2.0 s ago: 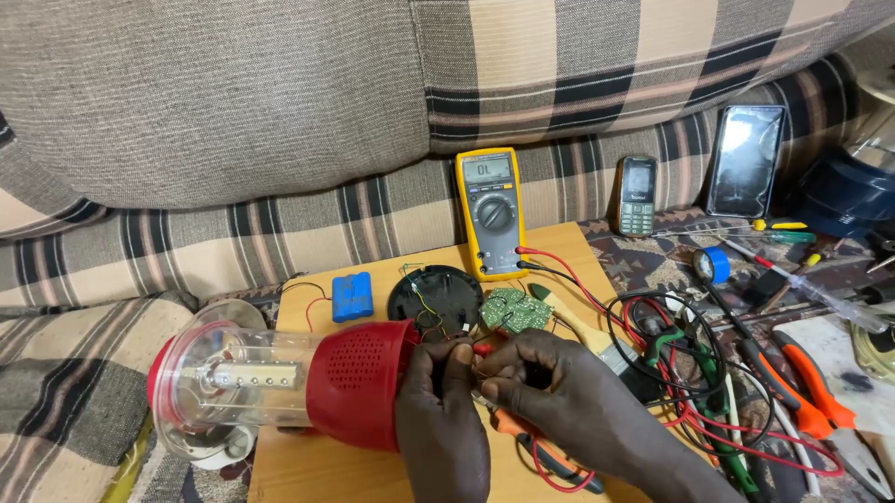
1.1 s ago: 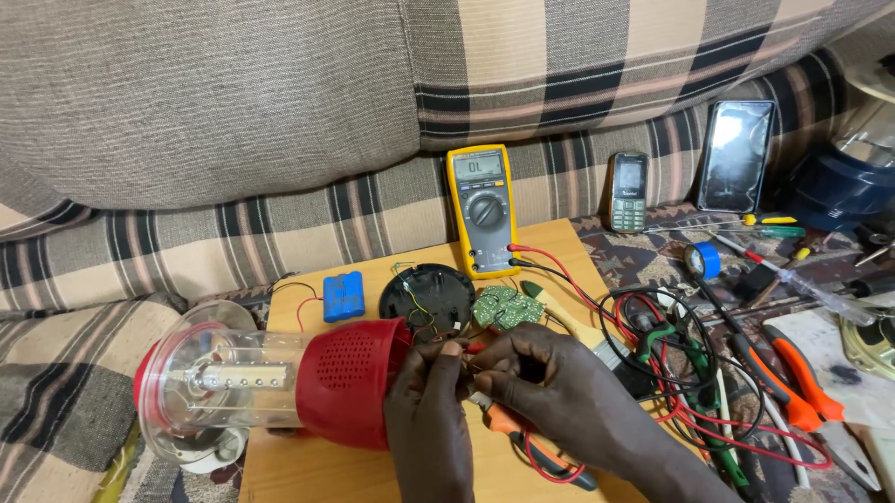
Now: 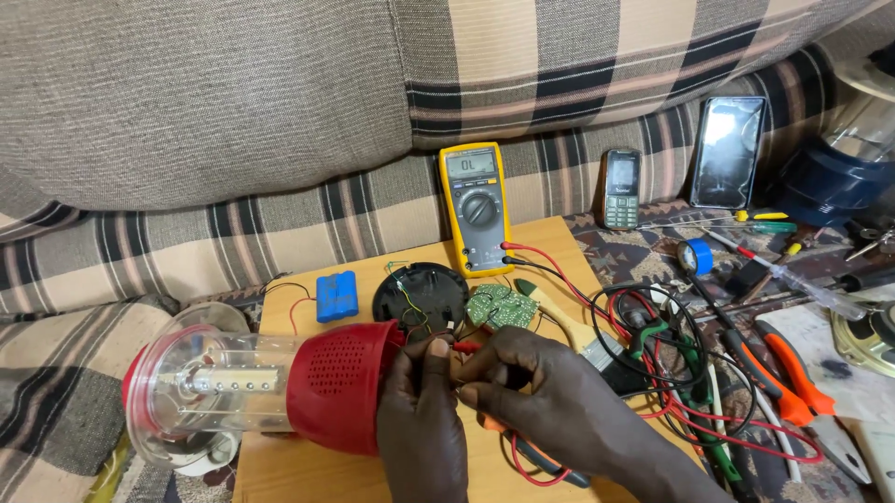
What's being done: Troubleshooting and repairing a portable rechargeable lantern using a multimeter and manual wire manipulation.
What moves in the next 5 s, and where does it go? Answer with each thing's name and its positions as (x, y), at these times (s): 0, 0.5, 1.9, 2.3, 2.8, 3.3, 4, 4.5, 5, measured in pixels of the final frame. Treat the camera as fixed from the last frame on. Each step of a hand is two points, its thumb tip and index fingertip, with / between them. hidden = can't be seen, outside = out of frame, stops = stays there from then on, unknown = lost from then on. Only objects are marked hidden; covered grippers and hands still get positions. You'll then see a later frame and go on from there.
red multimeter probe: (467, 348) (463, 346) (485, 354) (484, 333) (501, 332) (515, 320) (509, 333) (512, 343) (491, 382)
black multimeter probe: (516, 376) (520, 373) (524, 355) (525, 347) (521, 345) (525, 345) (529, 346) (534, 345) (515, 385)
thin lantern wires: (456, 372) (456, 374) (448, 341) (451, 335) (463, 343) (469, 346) (469, 345) (460, 358) (457, 363)
left hand: (432, 344)/(448, 340) (434, 342)/(451, 338) (442, 353)/(450, 346) (445, 354)/(448, 329) (471, 358)/(461, 332) (470, 350)/(466, 355) (465, 352)/(471, 358) (451, 353)/(457, 354) (441, 349)/(446, 352)
right hand: (466, 390)/(464, 381) (465, 385)/(455, 378) (483, 360)/(483, 362) (490, 344)/(494, 342) (479, 338)/(478, 359) (487, 325)/(505, 362) (486, 340)/(500, 362) (478, 375)/(495, 374) (462, 408)/(460, 398)

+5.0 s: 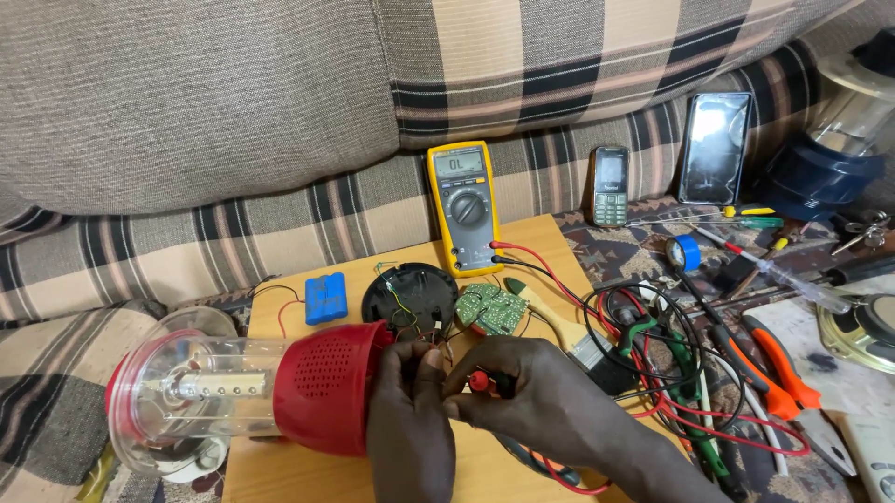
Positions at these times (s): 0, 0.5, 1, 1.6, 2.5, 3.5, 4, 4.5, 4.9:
red multimeter probe: (480, 381) (478, 384) (488, 361) (469, 396) (466, 394) (461, 380) (473, 381) (468, 377) (464, 377)
black multimeter probe: (503, 384) (500, 381) (507, 360) (504, 381) (521, 376) (517, 368) (518, 354) (511, 348) (509, 347)
thin lantern wires: (446, 363) (445, 364) (452, 366) (443, 368) (440, 365) (446, 359) (448, 345) stops
right hand: (450, 408)/(449, 398) (458, 402)/(451, 396) (453, 375)/(454, 377) (450, 419)/(442, 396) (466, 403)/(484, 405) (470, 389)/(498, 398) (483, 347)/(454, 310) (457, 349)/(452, 341) (456, 352)/(451, 344)

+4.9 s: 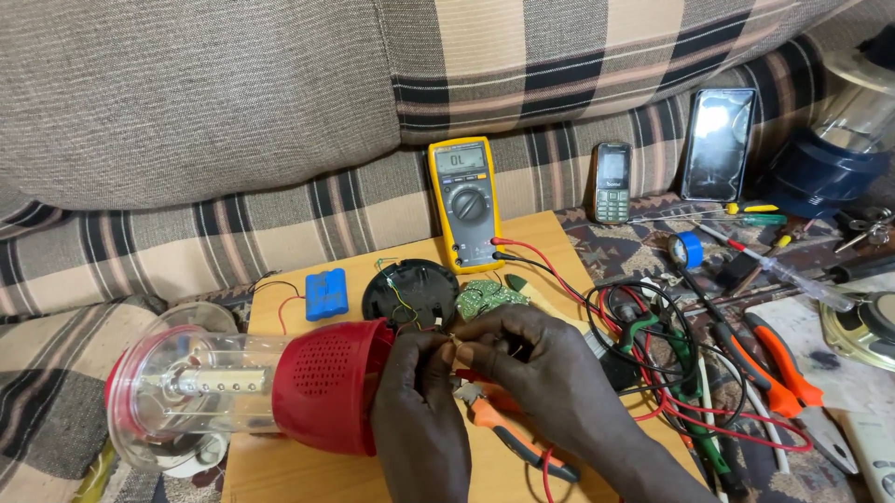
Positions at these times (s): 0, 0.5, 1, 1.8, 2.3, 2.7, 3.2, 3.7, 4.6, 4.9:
red multimeter probe: (466, 373) (466, 376) (466, 376) (471, 375) (472, 374) (473, 376) (478, 369) (477, 359) (476, 342) (465, 347)
black multimeter probe: (512, 344) (512, 343) (511, 344) (516, 344) (513, 344) (513, 349) (518, 331) (531, 364) (528, 339) (513, 342)
left hand: (445, 345)/(452, 345) (446, 344)/(453, 348) (444, 344)/(452, 346) (449, 346)/(455, 346) (448, 342)/(447, 340) (415, 347)/(437, 333) (431, 355)/(439, 333) (433, 353)/(431, 329) (443, 345)/(446, 338) (447, 342)/(451, 344)
right hand: (459, 348)/(453, 340) (455, 354)/(458, 343) (453, 353)/(457, 344) (464, 346)/(453, 341) (462, 347)/(454, 350) (462, 347)/(460, 351) (479, 336)/(471, 332) (489, 393)/(503, 376) (474, 351)/(481, 340) (465, 354)/(469, 348)

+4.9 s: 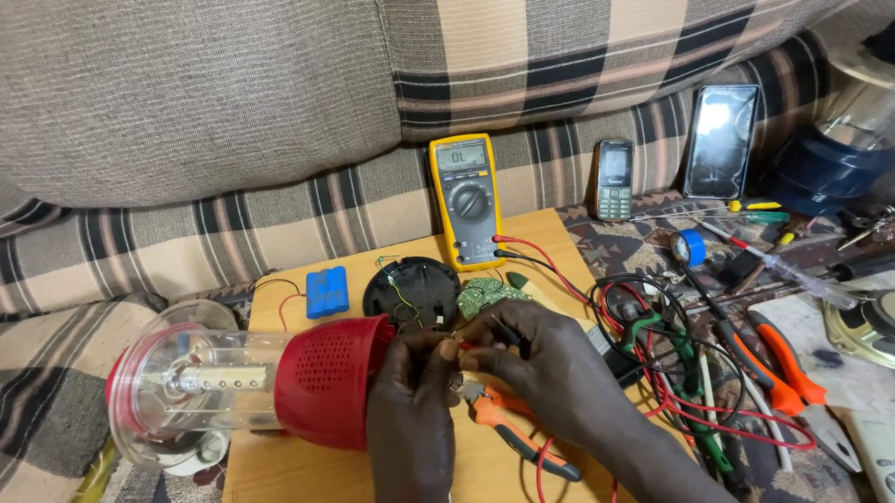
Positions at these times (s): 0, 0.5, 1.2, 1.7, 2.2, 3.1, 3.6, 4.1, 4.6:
black multimeter probe: (515, 340) (557, 318) (539, 336) (590, 348) (561, 368) (509, 404) (508, 383) (508, 370) (506, 369)
thin lantern wires: (456, 345) (445, 354) (442, 357) (440, 360) (439, 362) (444, 388) (447, 378) (455, 367) (456, 364)
left hand: (448, 340)/(452, 342) (435, 337)/(441, 338) (421, 341)/(431, 343) (419, 343)/(425, 340) (418, 344)/(427, 348) (417, 344)/(427, 346) (417, 342)/(429, 346) (426, 341)/(430, 341) (435, 337)/(434, 334)
right hand: (467, 352)/(471, 345) (581, 253)/(552, 301) (521, 351)/(512, 347) (554, 285)/(551, 330) (465, 403)/(451, 395) (458, 414)/(448, 387) (457, 375)/(447, 381) (485, 374)/(475, 378) (481, 368)/(474, 373)

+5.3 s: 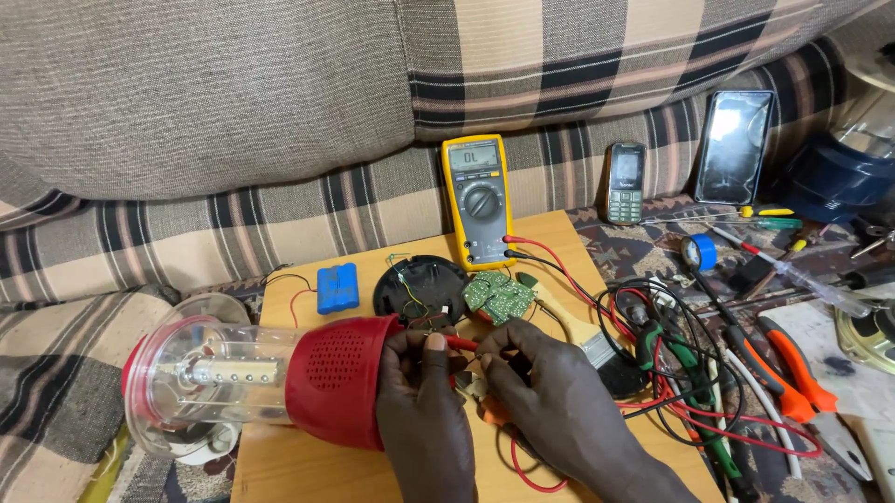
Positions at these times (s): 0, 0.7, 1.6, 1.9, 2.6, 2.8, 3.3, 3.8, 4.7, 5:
left hand: (431, 339)/(434, 339) (443, 330)/(451, 332) (444, 347)/(440, 332) (448, 347)/(449, 335) stops
right hand: (489, 357)/(489, 371) (496, 348)/(501, 363) (494, 353)/(495, 364) (487, 353)/(488, 354) (483, 355)/(468, 340) (488, 357)/(473, 332) (483, 359)/(486, 345) stops

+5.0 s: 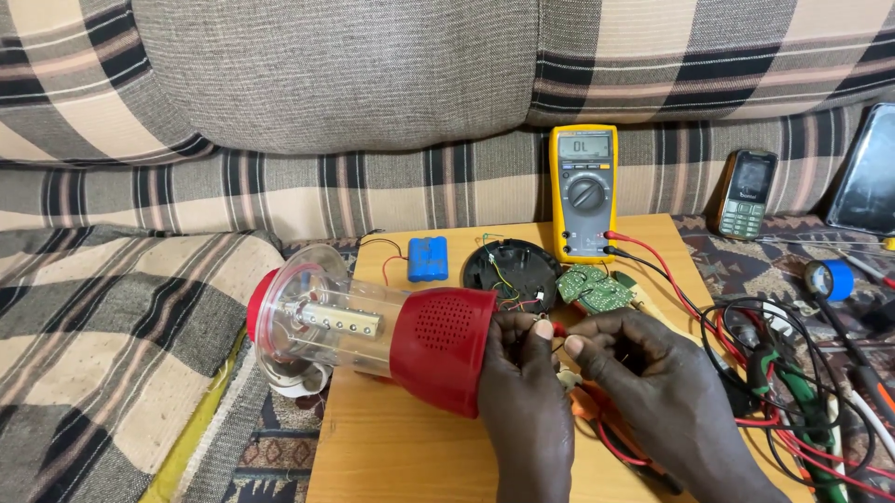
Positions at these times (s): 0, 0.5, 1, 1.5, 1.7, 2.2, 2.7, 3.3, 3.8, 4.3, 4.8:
red multimeter probe: (559, 330) (559, 330) (559, 329) (560, 330) (560, 330) (561, 331) (561, 330) (559, 329) (561, 331) (575, 339) (596, 323)
black multimeter probe: (629, 355) (628, 353) (630, 353) (627, 354) (627, 354) (625, 355) (625, 353) (625, 351) (630, 339) (619, 349) (641, 339)
right hand: (574, 344)/(571, 339) (572, 344)/(570, 340) (573, 342)/(573, 344) (577, 337)/(577, 349) (576, 336)/(576, 347) (575, 340)/(581, 352) (577, 339)/(582, 354) (575, 339)/(583, 355) (582, 336)/(584, 328) (575, 351)/(579, 338) (610, 340)/(616, 319)

